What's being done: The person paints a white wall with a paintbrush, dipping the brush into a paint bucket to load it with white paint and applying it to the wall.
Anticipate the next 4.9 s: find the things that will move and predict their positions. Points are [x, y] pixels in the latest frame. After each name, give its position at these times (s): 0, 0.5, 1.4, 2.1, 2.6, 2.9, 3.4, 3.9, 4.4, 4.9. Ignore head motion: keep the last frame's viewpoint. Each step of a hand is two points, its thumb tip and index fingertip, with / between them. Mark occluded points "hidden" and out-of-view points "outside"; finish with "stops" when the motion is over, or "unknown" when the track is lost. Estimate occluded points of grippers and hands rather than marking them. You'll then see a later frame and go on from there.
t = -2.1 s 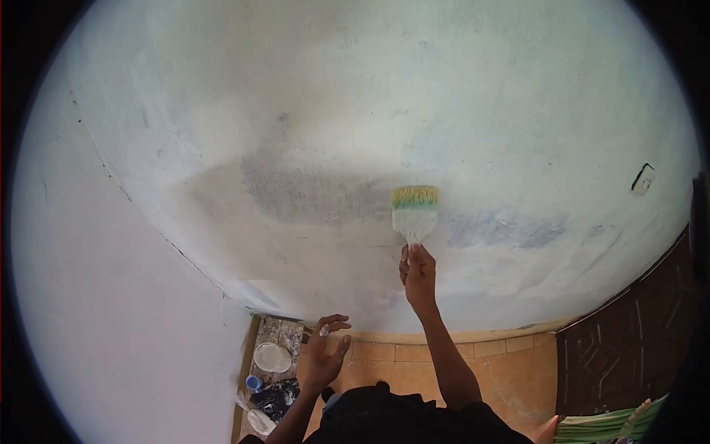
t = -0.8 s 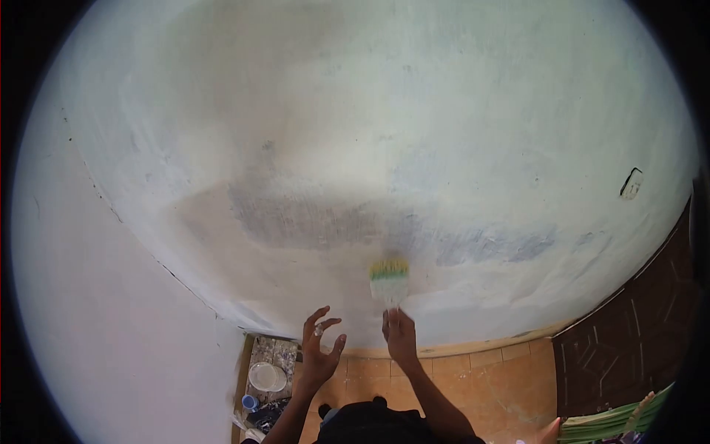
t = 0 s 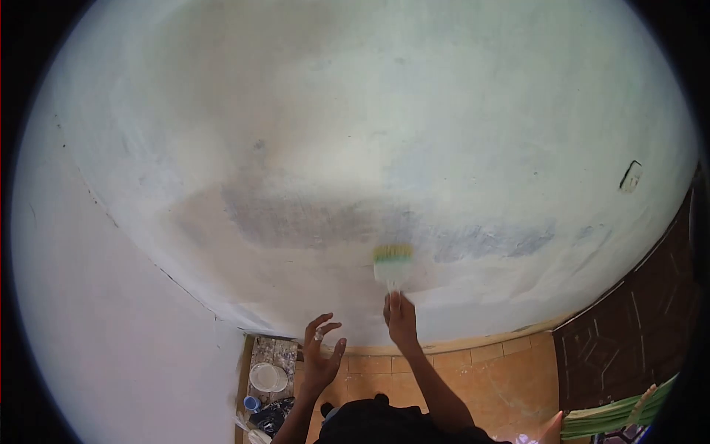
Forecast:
paintbrush with yellow-green bristles: [393, 270] [395, 274] [383, 246] [360, 281] [359, 269] [356, 247] [345, 253] [334, 260] [364, 268] [392, 272]
left hand: [343, 341]/[339, 327] [344, 343]/[341, 328] [345, 353]/[341, 340] [320, 330]/[316, 317] [320, 333]/[318, 319] [317, 336]/[316, 323] [313, 334]/[311, 321] [318, 341]/[315, 329] [325, 348]/[324, 336] [328, 349]/[329, 337]
right hand: [395, 293]/[388, 310] [399, 297]/[392, 313] [388, 276]/[380, 294] [360, 302]/[357, 319] [356, 292]/[351, 308] [353, 276]/[345, 295] [342, 281]/[336, 300] [333, 286]/[332, 308] [364, 295]/[360, 316] [389, 298]/[380, 315]

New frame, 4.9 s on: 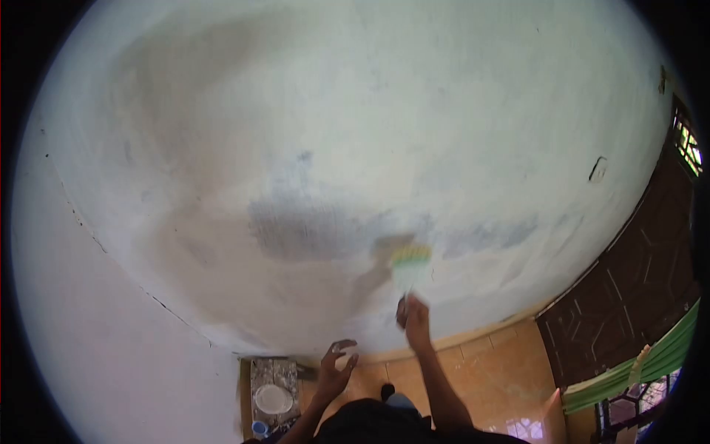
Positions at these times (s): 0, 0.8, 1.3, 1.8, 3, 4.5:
paintbrush with yellow-green bristles: [410, 272] [429, 256] [436, 250] [472, 235] [459, 281] [475, 277]
left hand: [356, 355]/[354, 343] [372, 352]/[372, 340] [392, 338]/[392, 328] [415, 331]/[415, 323] unknown
right hand: [412, 295]/[404, 313] [430, 278]/[422, 297] [442, 271]/[435, 291] [476, 257]/[469, 276] [464, 297]/[462, 311] [479, 294]/[474, 310]

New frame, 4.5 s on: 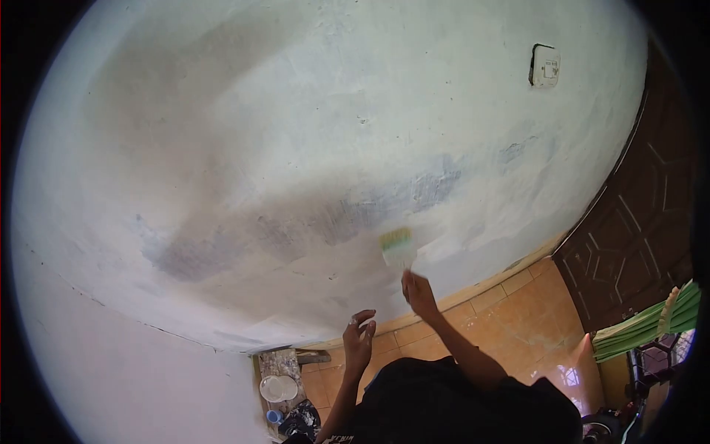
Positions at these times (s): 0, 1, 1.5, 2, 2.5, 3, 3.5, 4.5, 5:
paintbrush with yellow-green bristles: [399, 251] [418, 236] [425, 231] [426, 219] [441, 211] [448, 196] [468, 183] [474, 202] [488, 199]
left hand: [373, 321]/[371, 313] [369, 332]/[370, 325] [349, 342]/[351, 334] [356, 332]/[357, 324] [394, 314]/[394, 306] [414, 292]/[414, 285] [438, 285]/[436, 278] [439, 292]/[437, 286] [449, 294]/[446, 288]
right hand: [407, 271]/[406, 290] [425, 256]/[423, 277] [429, 252]/[428, 274] [431, 240]/[426, 263] [446, 232]/[442, 254] [457, 218]/[454, 241] [476, 206]/[475, 225] [477, 223]/[477, 242] [493, 220]/[491, 237]

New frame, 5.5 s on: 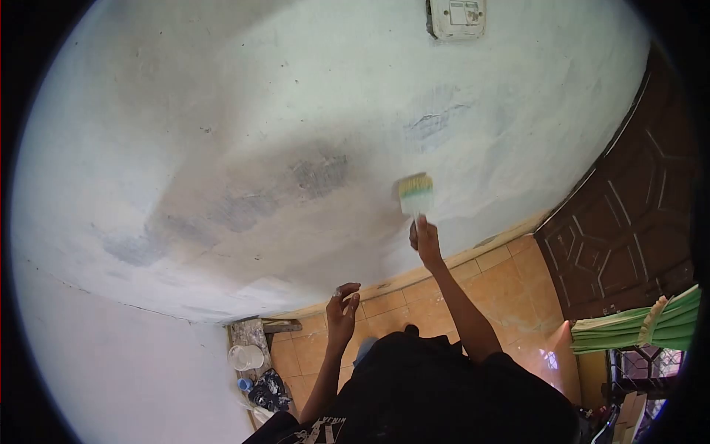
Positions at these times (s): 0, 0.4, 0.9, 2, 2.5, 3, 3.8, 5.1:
paintbrush with yellow-green bristles: [417, 198] [419, 232] [413, 235] [439, 155] [438, 196] [437, 218] [415, 155] [391, 239]
left hand: [357, 294]/[358, 287] [351, 298]/[351, 290] [338, 305]/[340, 297] [343, 310]/[349, 306] [364, 287]/[368, 281] [389, 265]/[391, 260] [385, 264]/[386, 260] [348, 280]/[352, 276]
right hand: [420, 214]/[418, 237] [424, 247]/[424, 267] [418, 248]/[415, 270] [442, 183]/[431, 207] [441, 218]/[437, 240] [441, 231]/[440, 250] [425, 180]/[419, 204] [398, 248]/[397, 269]

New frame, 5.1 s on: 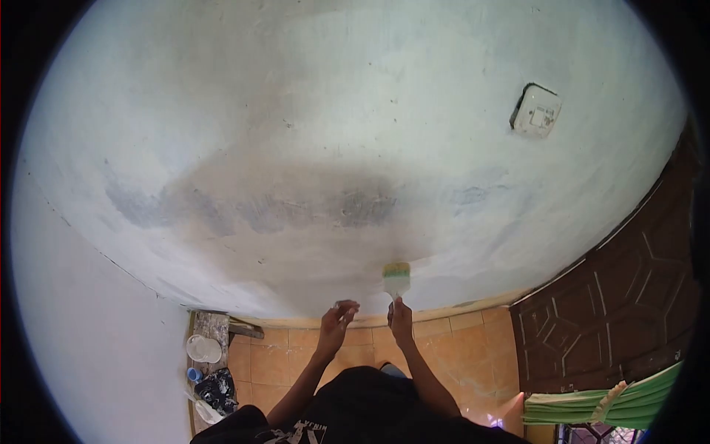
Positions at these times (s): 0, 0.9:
paintbrush with yellow-green bristles: [396, 282] [439, 247]
left hand: [353, 311]/[355, 307] [370, 310]/[373, 307]
right hand: [401, 292]/[394, 311] [438, 265]/[428, 284]

